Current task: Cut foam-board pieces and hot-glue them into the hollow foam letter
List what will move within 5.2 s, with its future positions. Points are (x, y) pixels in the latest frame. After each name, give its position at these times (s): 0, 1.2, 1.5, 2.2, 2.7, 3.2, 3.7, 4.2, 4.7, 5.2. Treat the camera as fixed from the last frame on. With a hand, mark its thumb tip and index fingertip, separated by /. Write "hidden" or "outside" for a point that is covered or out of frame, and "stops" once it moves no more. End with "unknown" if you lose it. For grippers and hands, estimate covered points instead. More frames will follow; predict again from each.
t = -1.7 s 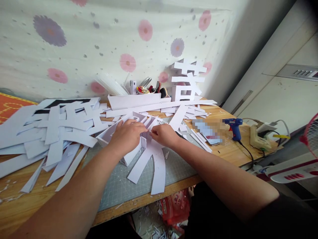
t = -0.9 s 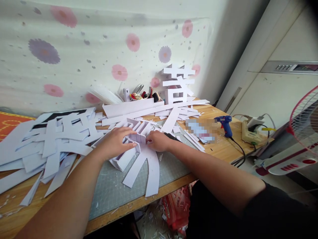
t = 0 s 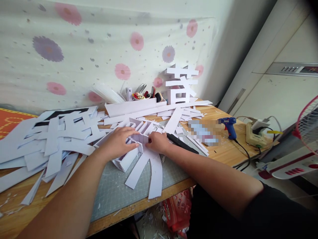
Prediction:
hollow white foam letter: (140, 146) (140, 145) (139, 145) (140, 143) (137, 143) (125, 118) (103, 113) (102, 147) (130, 157) (131, 154)
black utility knife: (181, 143) (181, 143) (181, 143) (185, 145) (182, 132) (178, 131) (172, 133) (182, 136) stops
left hand: (139, 143)/(139, 134) (142, 145)/(143, 134) (137, 135)/(135, 126) (124, 147)/(116, 148) (124, 144)/(119, 141) (101, 121)/(107, 112) (73, 119)/(77, 110) (62, 151)/(64, 141) (112, 151)/(115, 143) (105, 131)/(105, 127)
right hand: (146, 144)/(148, 145) (156, 136)/(160, 134) (166, 128)/(169, 127) (178, 143)/(175, 134) (177, 133)/(178, 128) (176, 133)/(177, 124) (170, 140)/(168, 129) (166, 141)/(166, 140) (164, 154)/(162, 153) (158, 157)/(156, 162)

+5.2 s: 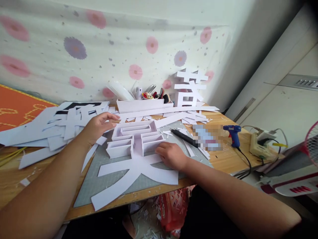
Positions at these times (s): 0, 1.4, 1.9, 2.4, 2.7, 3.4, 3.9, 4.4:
left hand: (117, 125)/(117, 122) (121, 135)/(120, 132) (121, 136)/(120, 132) (116, 127)/(115, 125) (116, 127)/(116, 126) (114, 126)/(115, 125) stops
right hand: (160, 154)/(159, 159) (170, 130)/(166, 131) (166, 135)/(164, 131) (165, 127)/(162, 126) (156, 122)/(155, 121) (154, 124)/(158, 123) (152, 124)/(156, 126) (152, 127)/(157, 127)

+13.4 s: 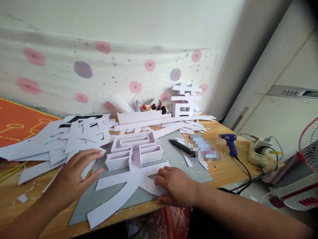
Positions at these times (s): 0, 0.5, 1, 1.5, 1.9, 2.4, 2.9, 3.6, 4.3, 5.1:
hollow white foam letter: (135, 159) (143, 155) (145, 155) (144, 157) (144, 161) (144, 153) stops
long white foam strip: (168, 129) (168, 129) (162, 130) (176, 125) (188, 143) (176, 159) (172, 172) (143, 164) (138, 164) (137, 164)
right hand: (160, 204)/(158, 187) (175, 170)/(169, 163) (168, 132)/(162, 128) (178, 134)/(179, 119) (186, 143)/(186, 130) (178, 153)/(169, 143) (176, 168)/(165, 161) (157, 153)/(152, 159) (152, 151)/(148, 155) (150, 151)/(149, 153)

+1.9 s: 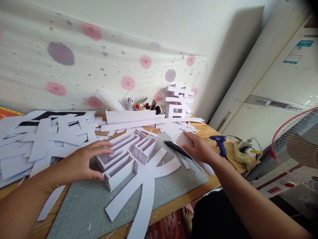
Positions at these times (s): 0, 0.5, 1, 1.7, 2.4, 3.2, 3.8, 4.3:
hollow white foam letter: (138, 166) (139, 157) stops
long white foam strip: (188, 145) (179, 163) (176, 177) (142, 171) (136, 172) (134, 172) (133, 172) (135, 168)
left hand: (104, 173)/(113, 155) (114, 171)/(115, 152) (115, 171)/(119, 151) (124, 172)/(125, 175) (129, 179)/(138, 175) (129, 183)/(136, 179) (126, 182)/(134, 178) (123, 181)/(139, 175)
right hand: (184, 145)/(183, 132) (179, 156)/(169, 145) (178, 172)/(165, 165) (158, 157)/(152, 164) (150, 155)/(145, 160) (148, 155)/(148, 158) (149, 155)/(148, 158) (148, 156)/(144, 157)

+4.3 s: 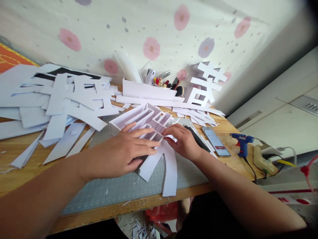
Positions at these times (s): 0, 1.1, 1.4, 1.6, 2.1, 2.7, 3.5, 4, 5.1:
black utility knife: (198, 139) (195, 134) (215, 130) (245, 126) (213, 135) (189, 136) (188, 138) (197, 137) (204, 136)
long white foam strip: (156, 147) (160, 149) (161, 149) (161, 149) (161, 148) (160, 147) stops
left hand: (141, 157)/(158, 155) (141, 151)/(157, 152) (144, 152)/(156, 152) (143, 151)/(155, 153) (144, 151)/(155, 154) (145, 151)/(156, 153) (144, 153)/(155, 153) (145, 152)/(156, 153) (150, 147)/(149, 147)
right hand: (167, 137)/(163, 138) (196, 141)/(194, 134) (214, 129)/(205, 125) (265, 137)/(229, 118) (200, 136)/(202, 134) (178, 139)/(179, 138) (177, 142)/(177, 138) (182, 141)/(183, 136) (188, 132)/(182, 122)

